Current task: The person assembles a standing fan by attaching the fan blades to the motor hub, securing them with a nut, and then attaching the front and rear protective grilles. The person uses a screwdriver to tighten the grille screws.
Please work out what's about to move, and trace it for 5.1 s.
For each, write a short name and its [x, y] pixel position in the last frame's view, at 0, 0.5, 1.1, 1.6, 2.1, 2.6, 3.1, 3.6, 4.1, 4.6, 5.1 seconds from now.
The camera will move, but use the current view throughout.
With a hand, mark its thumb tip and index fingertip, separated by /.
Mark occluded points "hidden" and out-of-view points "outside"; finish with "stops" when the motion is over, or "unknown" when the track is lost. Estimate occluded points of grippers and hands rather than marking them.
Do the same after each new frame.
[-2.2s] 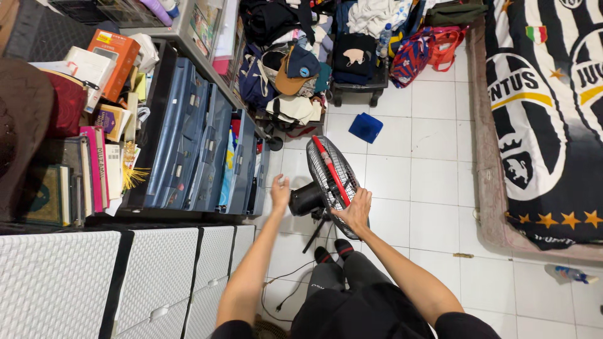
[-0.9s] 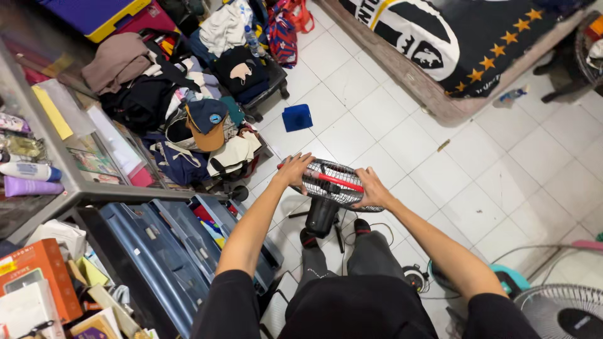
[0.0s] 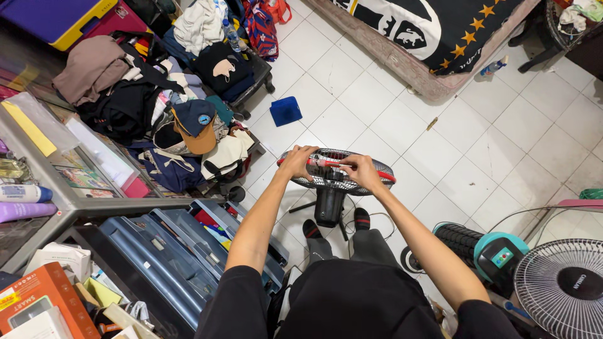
small screwdriver: [343, 166] [336, 166] stops
right hand: [342, 166]/[341, 161] [333, 167]/[333, 162] [333, 165]/[332, 161] [334, 165]/[335, 162] [333, 166]/[336, 161] [331, 165]/[336, 161] [329, 167]/[334, 164] [332, 162]/[333, 161] [330, 160]/[334, 163] [332, 162]/[333, 162] [334, 167]/[333, 163]

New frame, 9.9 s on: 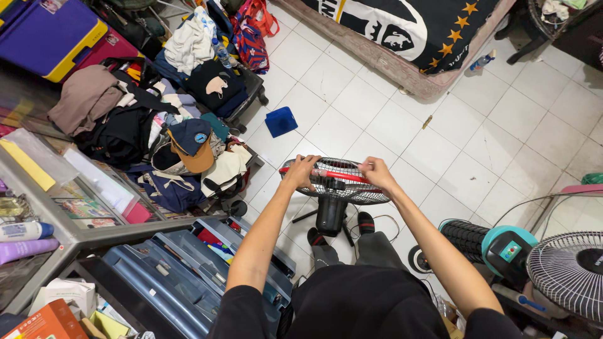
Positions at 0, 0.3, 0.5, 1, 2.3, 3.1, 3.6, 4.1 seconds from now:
black standing fan with red rim: [334, 187] [334, 188] [335, 187] [337, 189] [342, 174] stops
small screwdriver: [364, 167] [374, 172] [379, 173] [382, 172] [438, 77] [344, 55] [347, 78] [324, 111]
left hand: [311, 192]/[320, 157] [312, 192]/[322, 156] [313, 194]/[322, 155] [327, 196]/[325, 150] [444, 103]/[416, 85] [376, 58]/[351, 73] [396, 84]/[390, 101] [377, 119]/[375, 128]
right hand: [361, 168]/[361, 171] [375, 172]/[376, 176] [380, 173]/[380, 177] [384, 174]/[383, 175] [440, 81]/[435, 78] [342, 57]/[340, 58] [347, 82]/[346, 82] [331, 114]/[331, 110]

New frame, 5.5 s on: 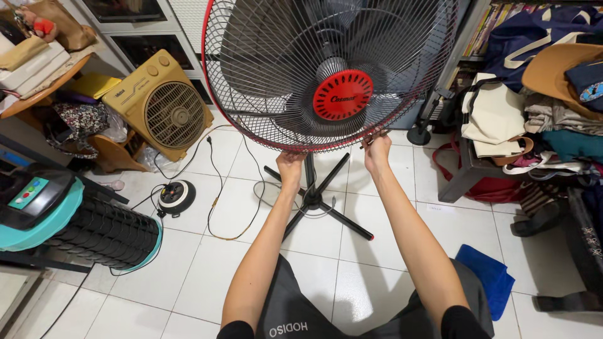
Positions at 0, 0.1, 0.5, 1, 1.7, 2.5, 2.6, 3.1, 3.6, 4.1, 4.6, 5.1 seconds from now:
small screwdriver: [371, 138] [371, 137] [369, 138] [368, 139] [356, 137] [398, 120] [407, 109] [379, 127] [353, 143] [355, 140] hidden hidden
left hand: [303, 154]/[300, 147] [301, 155]/[299, 147] [303, 153]/[297, 145] [299, 157]/[299, 144] [303, 153]/[302, 141] [255, 137]/[253, 130] [254, 135]/[252, 128] [249, 132]/[254, 127] [292, 151]/[291, 143] [291, 145]/[297, 135] [236, 130]/[238, 121] [219, 118]/[219, 118]
right hand: [376, 131]/[374, 129] [374, 130]/[372, 127] [373, 127]/[369, 126] [372, 130]/[369, 127] [363, 127]/[359, 123] [415, 104]/[409, 103] [419, 96]/[416, 92] [415, 102]/[408, 93] [363, 134]/[359, 131] [364, 133]/[360, 128] [429, 84]/[425, 81] [430, 70]/[429, 68]

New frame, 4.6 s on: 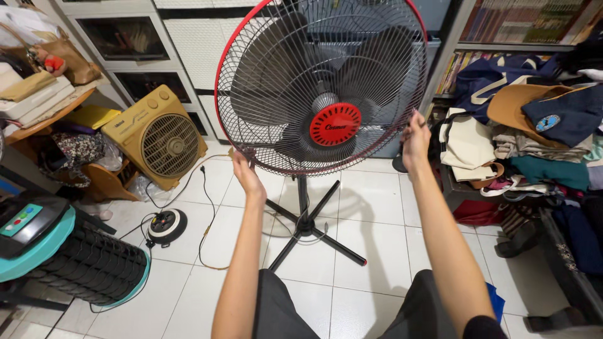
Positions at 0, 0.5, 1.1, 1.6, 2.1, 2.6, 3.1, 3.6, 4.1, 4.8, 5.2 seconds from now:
black standing fan with red rim: [322, 108] [321, 102] [320, 108] [316, 112] [316, 115] [315, 118] [321, 117] [324, 105] outside outside outside
left hand: [238, 154]/[240, 146] [223, 142]/[223, 142] outside outside outside outside outside outside outside outside outside
right hand: [416, 115]/[412, 112] [417, 102]/[416, 101] outside outside outside outside outside outside outside outside outside

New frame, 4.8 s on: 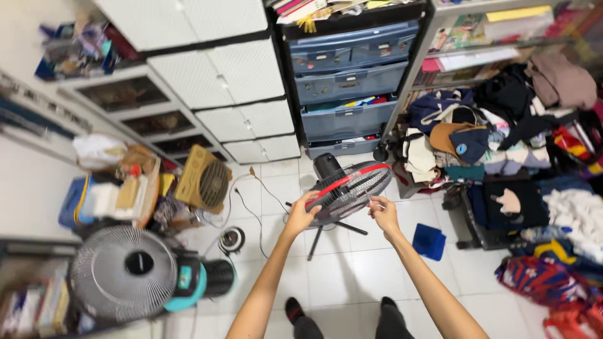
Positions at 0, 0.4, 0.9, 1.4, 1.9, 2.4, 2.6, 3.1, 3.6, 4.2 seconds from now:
black standing fan with red rim: [342, 195] [332, 181] [332, 176] stops
small screwdriver: [375, 202] [365, 202] [351, 204] [338, 184] [335, 185] [339, 178] stops
left hand: [320, 208]/[318, 191] [312, 176]/[327, 162] [331, 172]/[370, 162] [334, 175]/[366, 177] [331, 182]/[363, 185] stops
right hand: [371, 204]/[369, 199] [363, 206]/[365, 202] [351, 203]/[354, 204] [337, 182]/[339, 183] [335, 185]/[336, 187] [336, 179]/[339, 183] [338, 180]/[338, 182] [342, 183]/[338, 186] [343, 185]/[340, 186] [342, 180]/[341, 185]

